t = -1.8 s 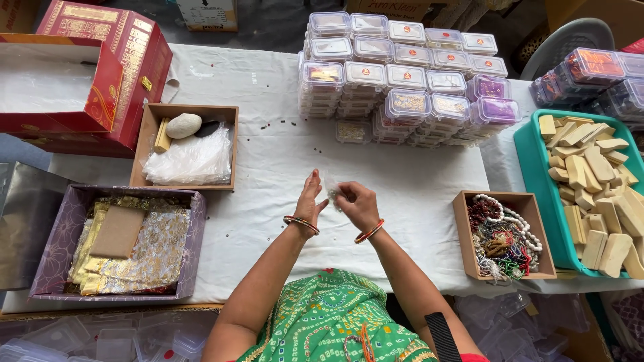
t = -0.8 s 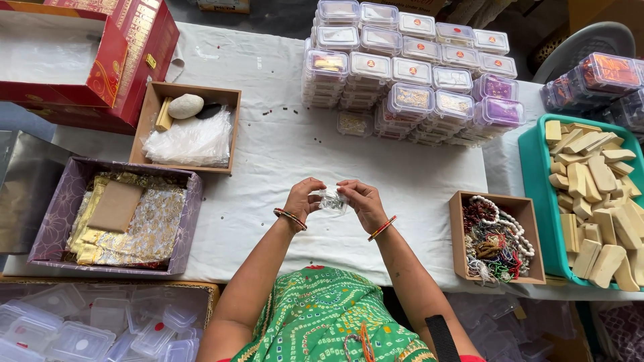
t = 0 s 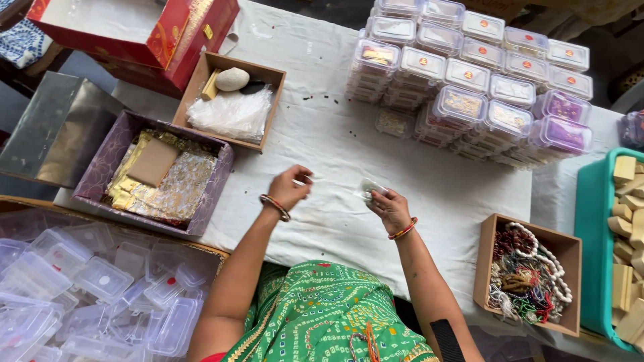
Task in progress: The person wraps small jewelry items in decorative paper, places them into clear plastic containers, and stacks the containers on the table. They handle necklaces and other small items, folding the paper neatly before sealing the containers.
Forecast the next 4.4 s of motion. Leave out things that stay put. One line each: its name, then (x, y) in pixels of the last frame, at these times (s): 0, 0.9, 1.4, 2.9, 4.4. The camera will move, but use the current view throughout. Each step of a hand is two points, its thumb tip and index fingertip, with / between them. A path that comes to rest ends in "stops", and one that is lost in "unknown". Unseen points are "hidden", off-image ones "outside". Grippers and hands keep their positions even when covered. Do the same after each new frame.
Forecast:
small clear plastic jewelry packet: (371, 190) (378, 203) (379, 205) (385, 204) hidden
silver and gold patterned pouch: (184, 185) (185, 173) (180, 123) (354, 166) (359, 182)
left hand: (308, 186)/(310, 175) (209, 182)/(201, 170) (163, 115)/(164, 112) (362, 205)/(363, 203) (355, 203)/(362, 189)
right hand: (373, 192)/(371, 188) (385, 205)/(383, 203) (386, 206)/(384, 203) (389, 206)/(386, 204) (369, 188)/(373, 188)

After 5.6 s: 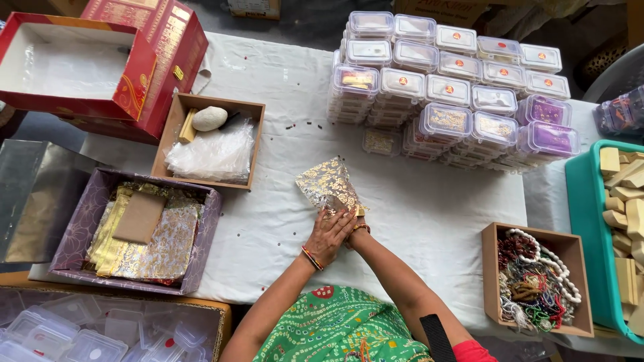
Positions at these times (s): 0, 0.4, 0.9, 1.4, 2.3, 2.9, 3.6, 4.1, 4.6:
silver and gold patterned pouch: (330, 188) (330, 191) (337, 196) (334, 193) (369, 224) (374, 222) (371, 202) (352, 202) (361, 215)
left hand: (340, 238)/(354, 218) (323, 227)/(326, 212) (333, 206)/(332, 181) (327, 200)/(333, 187) (338, 228)/(346, 223) (343, 213)/(349, 203) (355, 231)/(366, 211) (349, 206)/(349, 196) (349, 231)/(355, 218)
right hand: (326, 211)/(327, 195) (324, 204)/(327, 189) (325, 206)/(324, 182) (325, 245)/(332, 231) (401, 241)/(400, 239) (399, 224)/(406, 216) (386, 181)/(386, 164) (353, 221)/(351, 218) (375, 214)/(375, 210)

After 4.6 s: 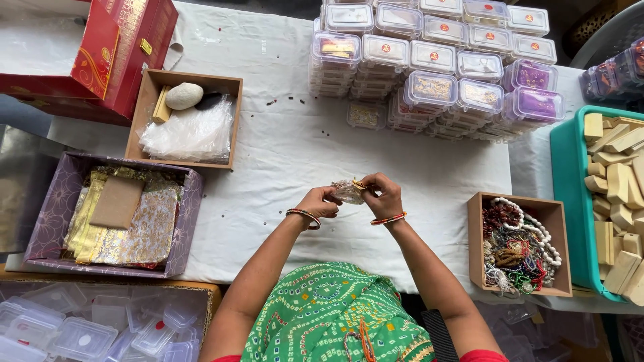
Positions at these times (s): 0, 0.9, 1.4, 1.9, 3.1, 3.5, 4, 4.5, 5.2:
silver and gold patterned pouch: (348, 191) (357, 209) (355, 199) (351, 203) (363, 197) (363, 198) (365, 200) (404, 201) (415, 202)
clear plastic lidded container: hidden hidden hidden hidden (143, 306) (153, 304) (177, 269) (343, 183) (377, 200)
left hand: (337, 207)/(343, 194) (353, 210)/(350, 204) (349, 200)/(337, 178) (336, 197)/(339, 189) (174, 308)/(147, 320) (187, 305)/(161, 301) (166, 273)/(152, 243) (346, 202)/(337, 178) (360, 209)/(372, 183)
right hand: (363, 189)/(362, 185) (366, 209)/(370, 202) (374, 192)/(374, 190) (369, 194)/(368, 189) (367, 196)/(365, 191) (368, 197)/(366, 193) (371, 199)/(368, 195) (409, 202)/(410, 197) (421, 206)/(422, 201)

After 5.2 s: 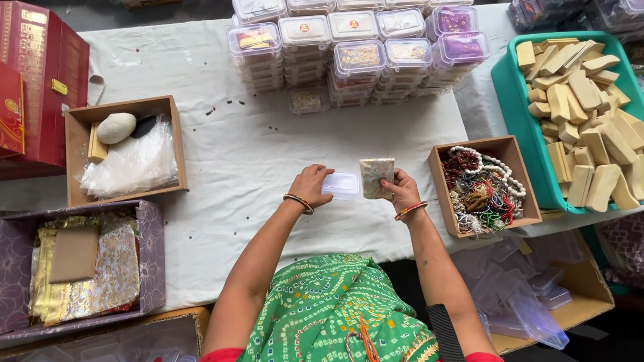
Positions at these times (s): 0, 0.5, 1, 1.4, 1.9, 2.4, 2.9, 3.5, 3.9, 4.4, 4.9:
silver and gold patterned pouch: (376, 178) (341, 181) (341, 191) (328, 185) (331, 187) (333, 186) (331, 189) (331, 190) (336, 184) hidden hidden
clear plastic lidded container: (340, 185) (328, 176) (328, 179) (331, 178) (332, 180) (332, 178) (331, 184) (331, 188) (336, 184) (338, 183) (323, 187)
left hand: (326, 198)/(332, 170) (324, 173)/(319, 164) (330, 168)/(308, 158) (315, 177)/(311, 171) (318, 184)/(313, 172) (321, 188)/(321, 183) (316, 186)/(317, 182) (324, 201)/(303, 168) (323, 198)/(327, 187) (324, 190)/(326, 171) (320, 200)/(319, 169)
right hand: (383, 180)/(383, 174) (354, 183)/(348, 182) (350, 195)/(344, 196) (341, 177)/(330, 176) (338, 178)/(342, 172) (339, 176)/(343, 178) (342, 186)/(339, 181) (345, 200)/(372, 164) (347, 199)/(343, 176) (348, 189)/(351, 165) (335, 192)/(333, 179)

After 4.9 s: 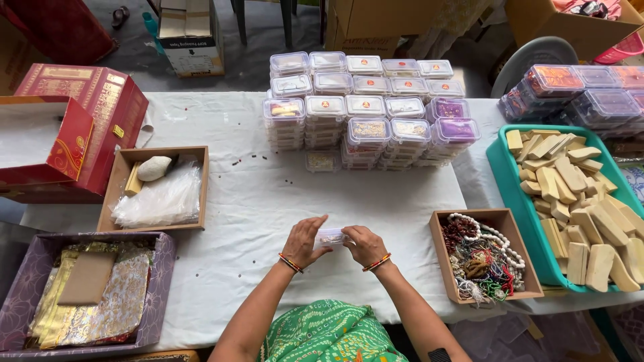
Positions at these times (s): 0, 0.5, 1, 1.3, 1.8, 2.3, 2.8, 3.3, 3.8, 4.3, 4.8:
clear plastic lidded container: (333, 236) (323, 158) (324, 150) stops
dark beaded necklace: hidden hidden hidden hidden hidden hidden hidden hidden hidden (506, 233) (425, 194)
left hand: (329, 249)/(331, 219) (315, 231)/(308, 217) (317, 233)/(309, 217) (316, 234)/(309, 218) (314, 232)/(307, 216) (315, 233)/(308, 217) (316, 233)/(309, 217) (314, 231)/(306, 214) (304, 224)/(299, 208) (294, 216)/(287, 202) (363, 213)/(362, 195)
right hand: (345, 242)/(343, 230) (334, 167)/(333, 163) (333, 165)/(330, 158) (340, 178)/(338, 162) (369, 203)/(367, 194) (321, 163)/(317, 154) (318, 163)/(320, 157) (330, 177)/(330, 163) (499, 237)/(502, 232) (507, 230)/(512, 227) (430, 192)/(426, 187)

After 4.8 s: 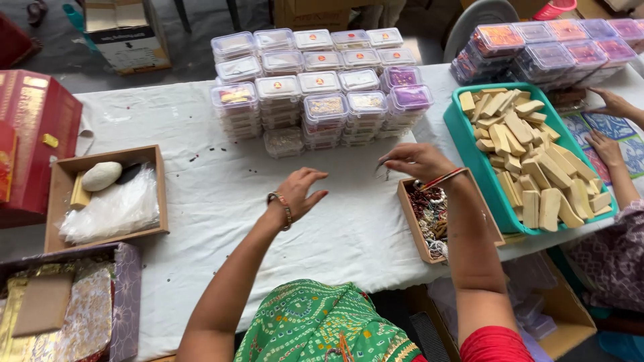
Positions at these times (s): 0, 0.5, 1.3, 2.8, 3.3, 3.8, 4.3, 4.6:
dark beaded necklace: (383, 167) (296, 192) (300, 203) (288, 188) (284, 198) (290, 198) (294, 203) (295, 212)
left hand: (326, 192)/(324, 175) (278, 182)/(281, 189) (294, 189)/(300, 198) (284, 200)/(288, 181) (293, 205)/(287, 194) (290, 206)/(292, 200) (290, 199)/(290, 195) (291, 207)/(293, 202)
right hand: (388, 164)/(384, 160) (309, 171)/(310, 178) (300, 193)/(302, 194) (289, 206)/(292, 202) (296, 203)/(298, 196) (291, 207)/(284, 190) (299, 196)/(295, 190) (300, 191)/(281, 196)

